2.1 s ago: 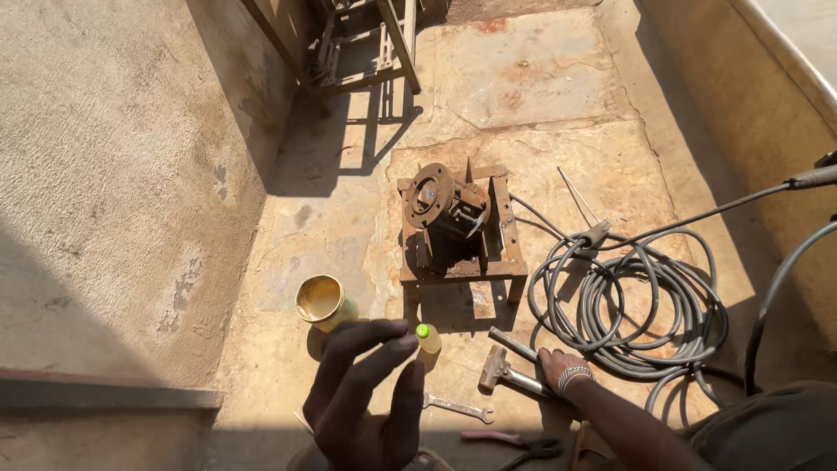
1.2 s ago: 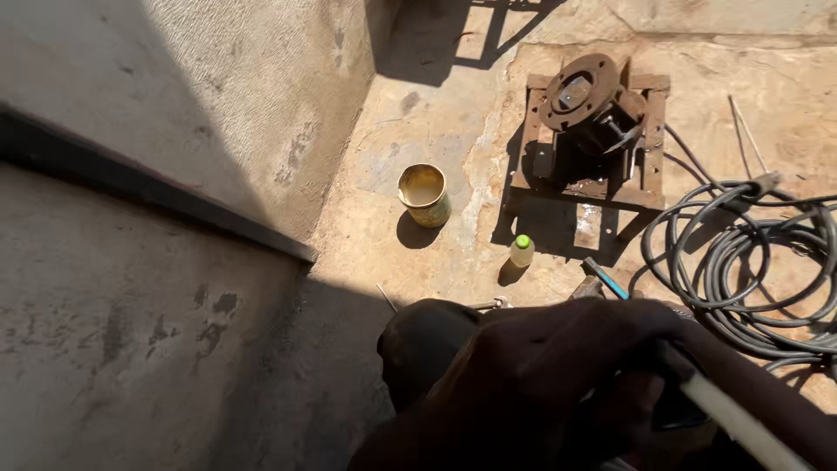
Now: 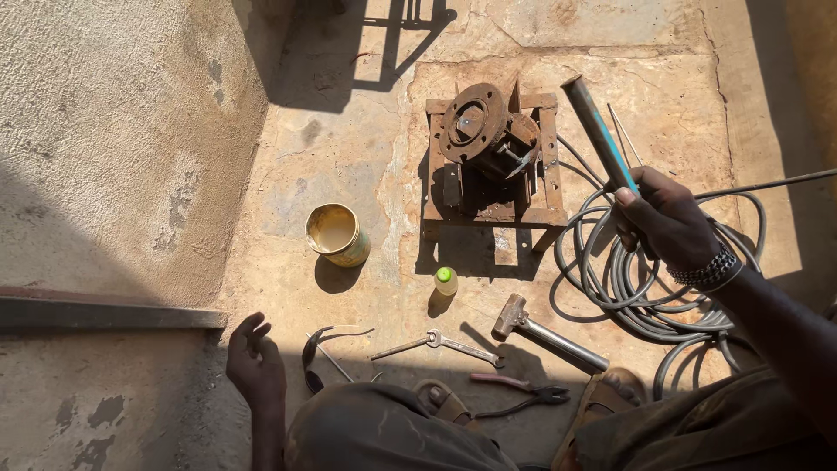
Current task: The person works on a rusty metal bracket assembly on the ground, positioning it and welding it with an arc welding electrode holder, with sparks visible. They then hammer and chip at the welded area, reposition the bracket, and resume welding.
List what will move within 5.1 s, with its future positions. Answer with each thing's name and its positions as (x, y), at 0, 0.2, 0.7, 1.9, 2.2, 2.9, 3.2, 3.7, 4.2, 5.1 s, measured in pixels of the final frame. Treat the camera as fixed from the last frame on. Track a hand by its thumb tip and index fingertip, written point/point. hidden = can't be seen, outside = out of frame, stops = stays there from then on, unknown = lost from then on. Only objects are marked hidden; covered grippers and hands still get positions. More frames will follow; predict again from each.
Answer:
blue steel chisel: (609, 157) (648, 135) (632, 144) (611, 115) (600, 119) (585, 148) (582, 145) (614, 112) (578, 162) (589, 139)
rusty flanged metal bracket assembly: (489, 133) (489, 133) (490, 139) (497, 153) stops
left hand: (270, 337)/(260, 314) (370, 209)/(366, 188) (468, 154)/(463, 147) (497, 121)/(494, 131) (500, 119)/(501, 136) (493, 123)/(495, 136) (495, 123)/(495, 140) (498, 125)/(497, 136) (495, 125)/(495, 140) (493, 130)/(494, 147)
right hand: (620, 196)/(612, 199) (637, 190)/(618, 190) (624, 181)/(614, 191) (611, 153)/(610, 126) (612, 151)/(609, 126) (605, 174)/(592, 152) (593, 167)/(589, 145) (608, 153)/(608, 127) (614, 162)/(607, 141) (607, 169)/(601, 141)

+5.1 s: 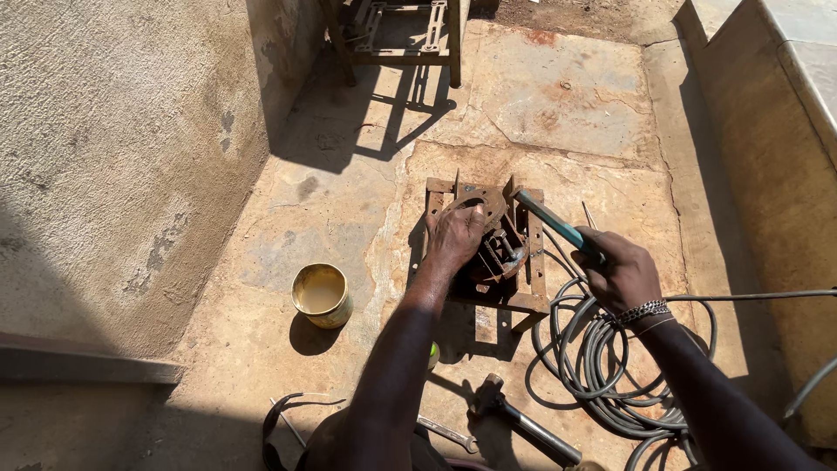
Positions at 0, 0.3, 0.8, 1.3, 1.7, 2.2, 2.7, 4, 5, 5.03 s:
blue steel chisel: (568, 232) (558, 246) (573, 255) (530, 393) (546, 388) stops
rusty flanged metal bracket assembly: (488, 234) (490, 234) (490, 235) (487, 233) (488, 234) (490, 231) (471, 235) (464, 236) (477, 237) (478, 234)
small plastic bottle with green cap: (433, 355) (433, 355) (433, 355) (433, 355) (437, 357) (564, 284) (554, 259) (568, 260) (441, 353) (441, 353)
left hand: (479, 208)/(477, 222) (482, 208)/(478, 230) (483, 207)/(480, 223) (500, 220)/(483, 203) (503, 218)/(483, 199) (502, 212)/(483, 196) (474, 224)/(459, 202) (466, 223)/(450, 204) (489, 224)/(466, 215) (489, 223)/(466, 217)
right hand: (579, 259)/(575, 233) (585, 264)/(576, 242) (587, 288)/(580, 263) (539, 396)/(528, 374) (410, 362)/(427, 312) (562, 304)/(566, 267) (570, 267)/(558, 243) (563, 273)/(555, 243) (466, 412)/(477, 374) (480, 426)/(491, 387)

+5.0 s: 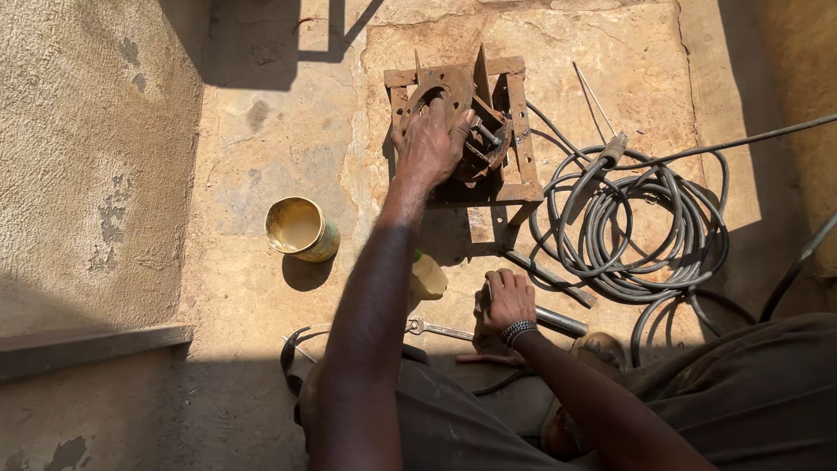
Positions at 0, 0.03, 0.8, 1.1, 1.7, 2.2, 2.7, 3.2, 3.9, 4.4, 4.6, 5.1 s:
rusty flanged metal bracket assembly: (460, 131) (461, 128) (462, 134) (460, 135) (456, 142) (449, 143) (441, 145) (438, 141) (435, 140) (426, 143) (427, 146) (419, 149)
metal-handled hammer: (530, 314) (516, 307) (527, 240) (495, 306) (544, 159) (576, 151) (576, 137) (534, 157) (590, 144) (533, 153) (556, 158) (566, 146)
left hand: (470, 113)/(445, 109) (470, 112)/(445, 111) (473, 116)/(446, 120) (470, 120)/(440, 118) (467, 124)/(440, 119) (462, 121)/(438, 130) (450, 122)/(432, 136) (448, 122)/(431, 145) (446, 118)/(428, 140) (440, 119)/(422, 134) (438, 120)/(420, 128) (432, 120)/(410, 126)
right hand: (478, 307)/(484, 271) (494, 316)/(500, 280) (512, 257)/(521, 251) (487, 309)/(498, 292) (558, 149)/(542, 173) (560, 137)/(538, 159) (552, 135)/(526, 154) (533, 149)/(515, 171) (554, 139)/(530, 158) (521, 145)/(507, 170) (547, 139)/(526, 158) (533, 144)/(516, 167)

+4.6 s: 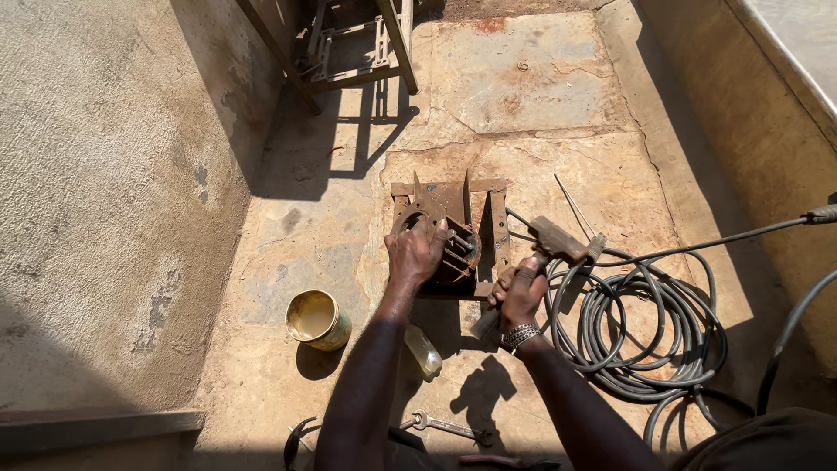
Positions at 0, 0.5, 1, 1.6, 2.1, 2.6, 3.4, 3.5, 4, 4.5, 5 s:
metal-handled hammer: (540, 259) (546, 249) (497, 267) (497, 264) (543, 263) (515, 261) (523, 268) (501, 266) (543, 270) (537, 244) (488, 268)
right hand: (543, 240)/(526, 257) (531, 244)/(518, 265) (517, 251)/(507, 267) (525, 250)/(514, 268) (519, 250)/(503, 273) (506, 251)/(501, 269) (521, 251)/(507, 262) (500, 254)/(490, 270) (537, 247)/(523, 261) (524, 248)/(511, 265) (510, 253)/(497, 270)

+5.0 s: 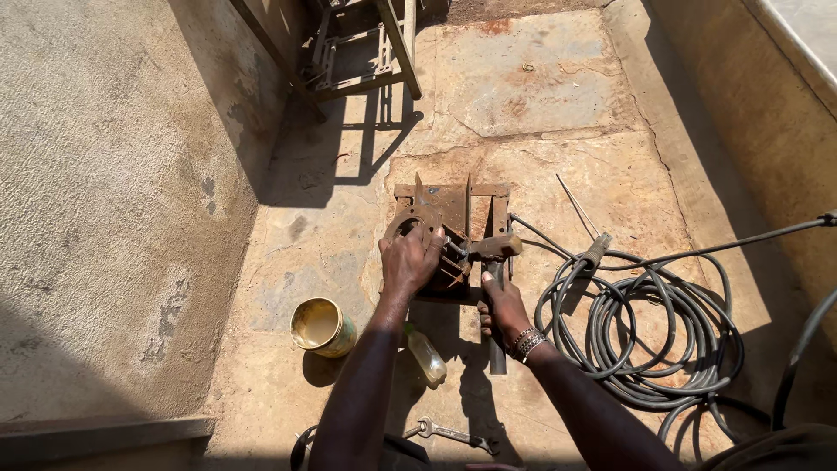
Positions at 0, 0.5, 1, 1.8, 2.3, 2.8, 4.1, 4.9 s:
rusty flanged metal bracket assembly: (429, 249) (436, 251) (433, 245) (437, 245) (431, 246) (432, 251) (425, 244) (409, 249)
small plastic bottle with green cap: (425, 356) (425, 356) (425, 356) (425, 356) (425, 356) (425, 356) (511, 239) (494, 242)
metal-handled hammer: (494, 272) (553, 255) (513, 256) (532, 295) (516, 407) stops
left hand: (442, 231)/(427, 241) (446, 226)/(429, 241) (446, 228)/(429, 240) (450, 219)/(432, 223) (450, 225)/(416, 218) (444, 240)/(430, 239) (436, 232)/(422, 227) (412, 239)/(403, 232)
right hand: (517, 257)/(505, 274) (531, 248)/(511, 270) (514, 249)/(507, 272) (519, 295)/(524, 299) (509, 408)/(515, 383) (419, 376)/(434, 354) (524, 246)/(527, 226) (500, 243)/(505, 235)

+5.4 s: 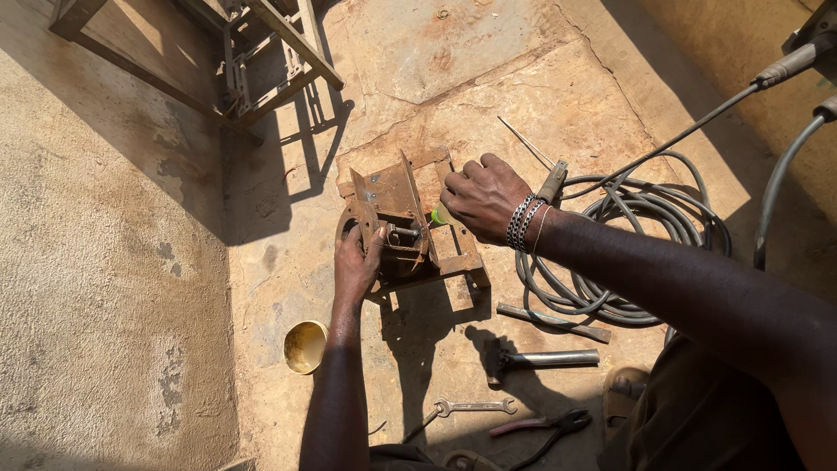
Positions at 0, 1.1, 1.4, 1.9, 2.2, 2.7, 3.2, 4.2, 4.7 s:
blue steel chisel: (552, 322) (552, 322) (552, 322) (552, 322) (552, 322) (552, 322) (552, 322) (509, 301) (462, 188)
rusty flanged metal bracket assembly: (386, 238) (386, 240) (386, 240) (385, 240) (386, 240) (398, 233) (418, 226) (421, 215) (426, 206)
small plastic bottle with green cap: (447, 213) (449, 212) (448, 213) (447, 211) (447, 211) (515, 239) (453, 343) stops
left hand: (385, 228)/(376, 226) (387, 229)/(378, 226) (385, 228)/(376, 226) (385, 229)/(375, 229) (384, 229)/(376, 229) (400, 217)/(381, 210) (425, 207)/(398, 200) (416, 202)/(407, 195) (419, 188)/(415, 186)
right hand: (462, 207)/(466, 198) (461, 208)/(466, 200) (460, 208)/(467, 202) (455, 208)/(464, 200) (458, 208)/(464, 199) (527, 262)/(514, 222) (448, 355)/(442, 320) (529, 298)/(519, 288) (495, 175)/(479, 160)

